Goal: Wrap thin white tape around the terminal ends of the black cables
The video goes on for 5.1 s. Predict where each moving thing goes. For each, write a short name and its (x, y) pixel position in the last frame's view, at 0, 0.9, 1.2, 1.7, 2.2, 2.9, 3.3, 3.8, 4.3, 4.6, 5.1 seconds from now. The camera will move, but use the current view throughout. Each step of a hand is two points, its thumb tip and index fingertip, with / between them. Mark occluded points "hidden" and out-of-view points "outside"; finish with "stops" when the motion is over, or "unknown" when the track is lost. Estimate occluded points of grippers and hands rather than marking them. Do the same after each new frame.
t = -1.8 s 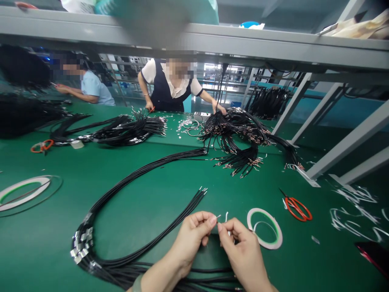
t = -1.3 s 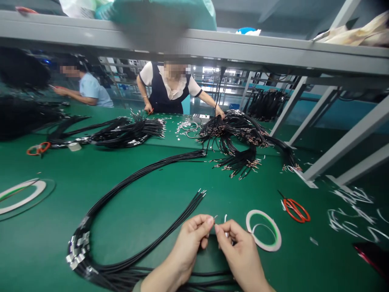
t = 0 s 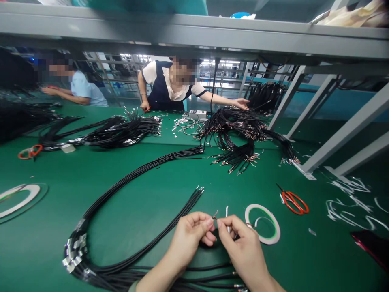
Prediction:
thin white tape strip: (227, 214) (223, 214) (220, 214) (222, 215) (219, 215) (219, 215) (216, 214) (215, 215) (222, 211) (222, 211) (225, 212)
left hand: (218, 220)/(215, 225) (216, 219)/(216, 232) (215, 217)/(216, 235) (218, 221)/(213, 224) (217, 221)/(214, 230) (215, 217)/(211, 227) (214, 217)/(213, 230) (214, 223)/(212, 230) (217, 221)/(214, 227) (218, 224)/(213, 228) (215, 220)/(212, 232)
right hand: (219, 223)/(217, 231) (219, 222)/(217, 232) (218, 221)/(215, 231) (218, 220)/(216, 232) (218, 221)/(214, 230) (216, 221)/(213, 231) (215, 218)/(212, 227) (214, 218)/(212, 227) (226, 204)/(220, 205) (226, 208)/(221, 203) (217, 216)/(220, 203)

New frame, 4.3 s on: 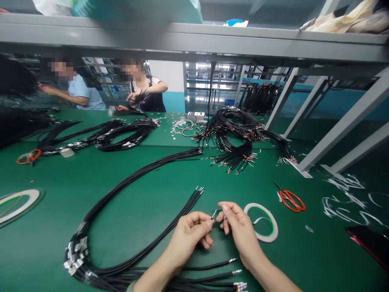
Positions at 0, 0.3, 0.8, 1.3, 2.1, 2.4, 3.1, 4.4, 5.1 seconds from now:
black cable: hidden hidden hidden hidden (188, 210) (202, 213) (210, 222) (205, 224) (201, 216)
thin white tape strip: (221, 211) (221, 210) (224, 211) (218, 211) (221, 203) (217, 203) (220, 210) (216, 225) (212, 223)
left hand: (216, 221)/(213, 226) (217, 224)/(212, 228) (213, 220)/(212, 231) outside (182, 212)/(185, 215) (199, 219)/(200, 213) (210, 221)/(210, 232) (212, 223)/(217, 232) (211, 217)/(207, 212)
right hand: (224, 204)/(219, 205) (224, 207)/(220, 203) (216, 215)/(218, 203) (223, 206)/(221, 199) (224, 207)/(225, 198) (222, 208)/(223, 198) (213, 216)/(220, 202) (216, 228)/(207, 216) (216, 231)/(210, 211)

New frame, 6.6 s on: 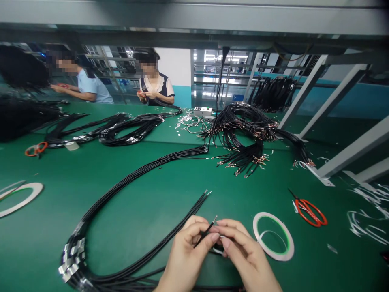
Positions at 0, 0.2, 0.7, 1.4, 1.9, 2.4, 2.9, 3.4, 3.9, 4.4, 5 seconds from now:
black cable: (207, 231) (207, 231) (207, 231) (218, 230) (217, 231) (216, 227) (219, 229) (219, 231) (221, 230) (217, 227) (220, 225)
thin white tape strip: (218, 247) (217, 251) (220, 248) (233, 227) (227, 233) (226, 250) (233, 260) (234, 260) (234, 259) (232, 258) (230, 257)
left hand: (217, 235)/(219, 236) (216, 234)/(218, 236) (216, 233)/(218, 236) (217, 230)/(218, 243) (217, 232)/(218, 242) (216, 234)/(219, 224) (216, 236)/(216, 223) (217, 239)/(220, 228) (216, 240)/(226, 225) (217, 237)/(222, 224) (221, 227)/(224, 226)
right hand: (225, 238)/(215, 231) (221, 238)/(215, 236) (219, 238)/(213, 226) (232, 223)/(232, 212) (225, 227)/(228, 215) (225, 233)/(222, 234) (226, 231)/(222, 234) (226, 229)/(224, 237) (225, 228)/(222, 235) (223, 228)/(218, 225) (223, 231)/(217, 223)

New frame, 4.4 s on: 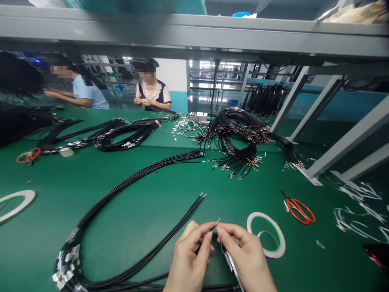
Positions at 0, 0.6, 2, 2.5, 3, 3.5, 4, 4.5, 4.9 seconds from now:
thin white tape strip: (227, 257) (225, 256) (222, 255) (220, 252) (219, 253) (219, 253) (220, 256) (219, 256) (220, 253)
left hand: (213, 237)/(217, 225) (216, 228)/(219, 227) (213, 227)/(213, 228) (214, 226)/(214, 226) (215, 228)/(215, 224) (212, 219)/(212, 232) (210, 220)/(214, 231) (211, 220)/(208, 236) (211, 228)/(214, 225)
right hand: (218, 229)/(214, 227) (218, 232)/(213, 224) (219, 228)/(216, 236) (217, 229)/(215, 238) (215, 231)/(214, 241) (216, 231)/(216, 241) (216, 234)/(215, 244) (216, 235)/(215, 247) (217, 233)/(216, 242)

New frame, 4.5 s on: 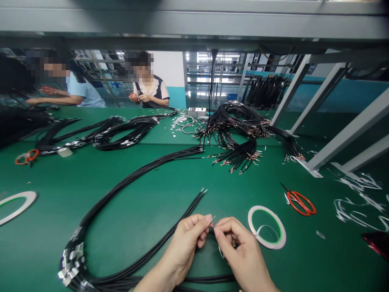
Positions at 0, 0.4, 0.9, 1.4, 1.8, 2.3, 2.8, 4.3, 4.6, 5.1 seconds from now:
black cable: (211, 222) (211, 220) (211, 220) (212, 222) (210, 225) (212, 226) (207, 213) (212, 223) stops
thin white tape strip: (220, 250) (221, 247) (216, 226) (217, 226) (221, 240) (221, 241) (214, 218) (222, 228) (221, 230) (220, 236)
left hand: (212, 215)/(209, 230) (212, 222)/(214, 219) (215, 223)/(214, 223) (217, 223)/(216, 230) (215, 227)/(215, 234) (215, 225)/(216, 236) (211, 217)/(207, 210) (216, 225)/(219, 228) (213, 226)/(217, 222) (213, 232)/(212, 219)
right hand: (217, 230)/(216, 240) (218, 227)/(217, 236) (217, 226)/(216, 235) (218, 224)/(218, 234) (217, 224)/(217, 233) (218, 222)/(217, 231) (218, 223)/(219, 229) (228, 218)/(226, 222) (226, 221)/(224, 228) (223, 229)/(224, 239)

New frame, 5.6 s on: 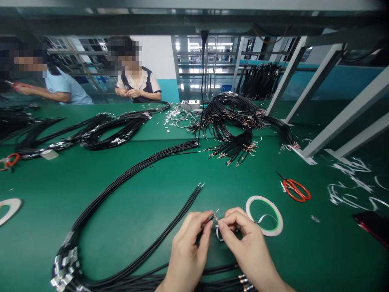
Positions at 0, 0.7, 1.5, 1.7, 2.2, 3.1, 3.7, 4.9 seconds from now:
thin white tape strip: (218, 231) (218, 233) (215, 231) (215, 231) (215, 229) (217, 229) (216, 224) (215, 222)
left hand: (210, 228)/(217, 216) (213, 220)/(216, 216) (211, 213)/(210, 222) (210, 212)/(211, 220) (211, 221)/(212, 215) (214, 219)/(212, 220) (213, 219)/(215, 229) (216, 224)/(209, 219)
right hand: (221, 221)/(223, 232) (220, 221)/(222, 231) (217, 224)/(216, 234) (216, 223)/(216, 233) (218, 221)/(217, 231) stops

